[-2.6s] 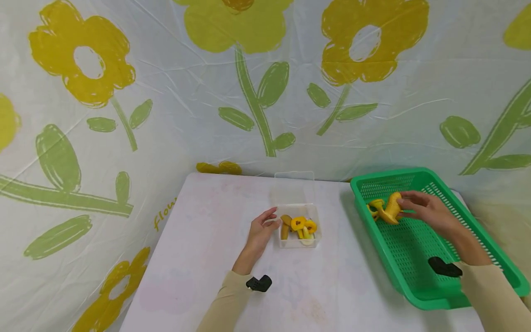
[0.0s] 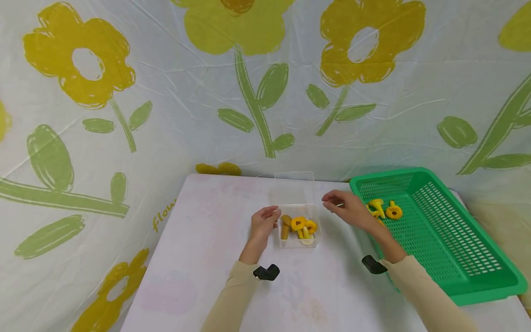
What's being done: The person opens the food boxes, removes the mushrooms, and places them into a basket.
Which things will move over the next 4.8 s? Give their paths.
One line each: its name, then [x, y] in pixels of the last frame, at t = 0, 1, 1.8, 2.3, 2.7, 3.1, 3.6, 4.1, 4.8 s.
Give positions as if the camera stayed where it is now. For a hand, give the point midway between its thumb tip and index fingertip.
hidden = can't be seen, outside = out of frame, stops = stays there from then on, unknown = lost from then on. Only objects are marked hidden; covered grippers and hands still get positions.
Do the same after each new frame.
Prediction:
yellow mushroom with dimpled cap: [298, 226] [296, 227] [308, 221] [328, 213] [349, 205] [372, 201] [393, 213] [396, 228] [404, 228]
right hand: [333, 204] [303, 224] [321, 217] [343, 210] [366, 204] [389, 204] [411, 216] [413, 230] [397, 217]

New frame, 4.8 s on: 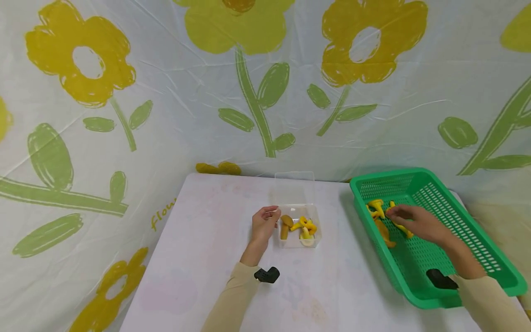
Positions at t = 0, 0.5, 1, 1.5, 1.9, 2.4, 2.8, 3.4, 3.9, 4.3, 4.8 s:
yellow mushroom with white-rimmed cap: [306, 237] [306, 237] [306, 237] [306, 237] [306, 237] [304, 236] [295, 236] [297, 225] [323, 218] [349, 213] [384, 208]
right hand: [397, 217] [370, 207] [343, 207] [320, 217] [311, 227] [307, 232] [304, 233] [311, 215] [338, 207] [366, 200] [401, 197]

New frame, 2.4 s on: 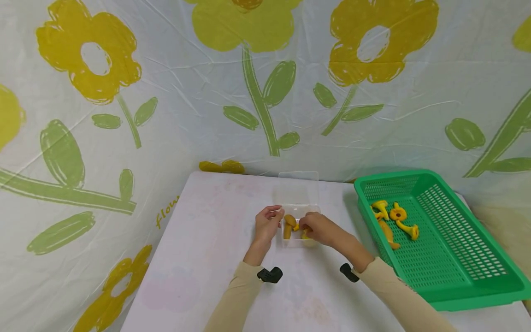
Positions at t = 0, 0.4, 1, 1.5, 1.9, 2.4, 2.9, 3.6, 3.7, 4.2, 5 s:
yellow mushroom with white-rimmed cap: [307, 236] [299, 236] [301, 225] [327, 218] [355, 214] [390, 210] [405, 224] [405, 234] [407, 237] stops
right hand: [311, 232] [308, 233] [315, 215] [343, 207] [371, 201] [406, 199] [414, 212] [403, 216] [402, 214] [387, 204] [333, 210]

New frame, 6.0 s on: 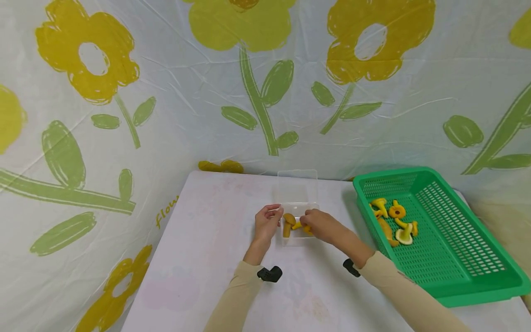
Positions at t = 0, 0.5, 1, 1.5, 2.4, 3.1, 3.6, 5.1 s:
orange-yellow mushroom: [309, 229] [311, 224] [334, 212] [366, 199] [393, 210] [386, 210] hidden [390, 210]
right hand: [313, 230] [321, 223] [347, 210] [382, 200] [407, 212] [397, 211] [373, 201] [308, 225]

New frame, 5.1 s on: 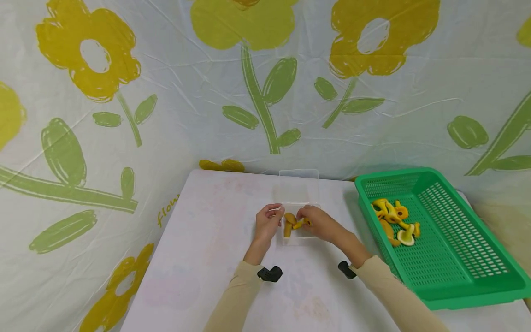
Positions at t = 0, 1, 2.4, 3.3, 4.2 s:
small yellow mushroom: [302, 222] [300, 227] [364, 200] [398, 217] hidden
right hand: [308, 225] [309, 228] [377, 197] [408, 216] [391, 204]

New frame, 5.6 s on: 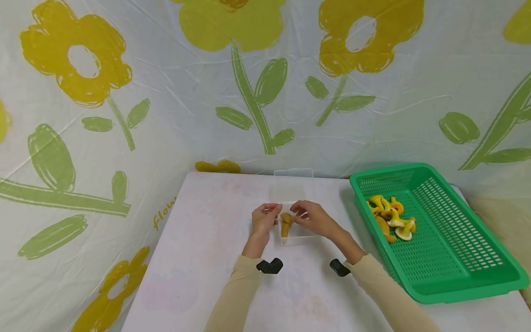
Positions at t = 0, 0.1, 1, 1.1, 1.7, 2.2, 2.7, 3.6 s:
large brown mushroom: [285, 224] [285, 224] [289, 223] [291, 222] [308, 217] [334, 209] [372, 206] [410, 241]
right hand: [301, 215] [299, 215] [302, 218] [304, 217] [319, 208] [346, 201] [386, 199] [420, 232]

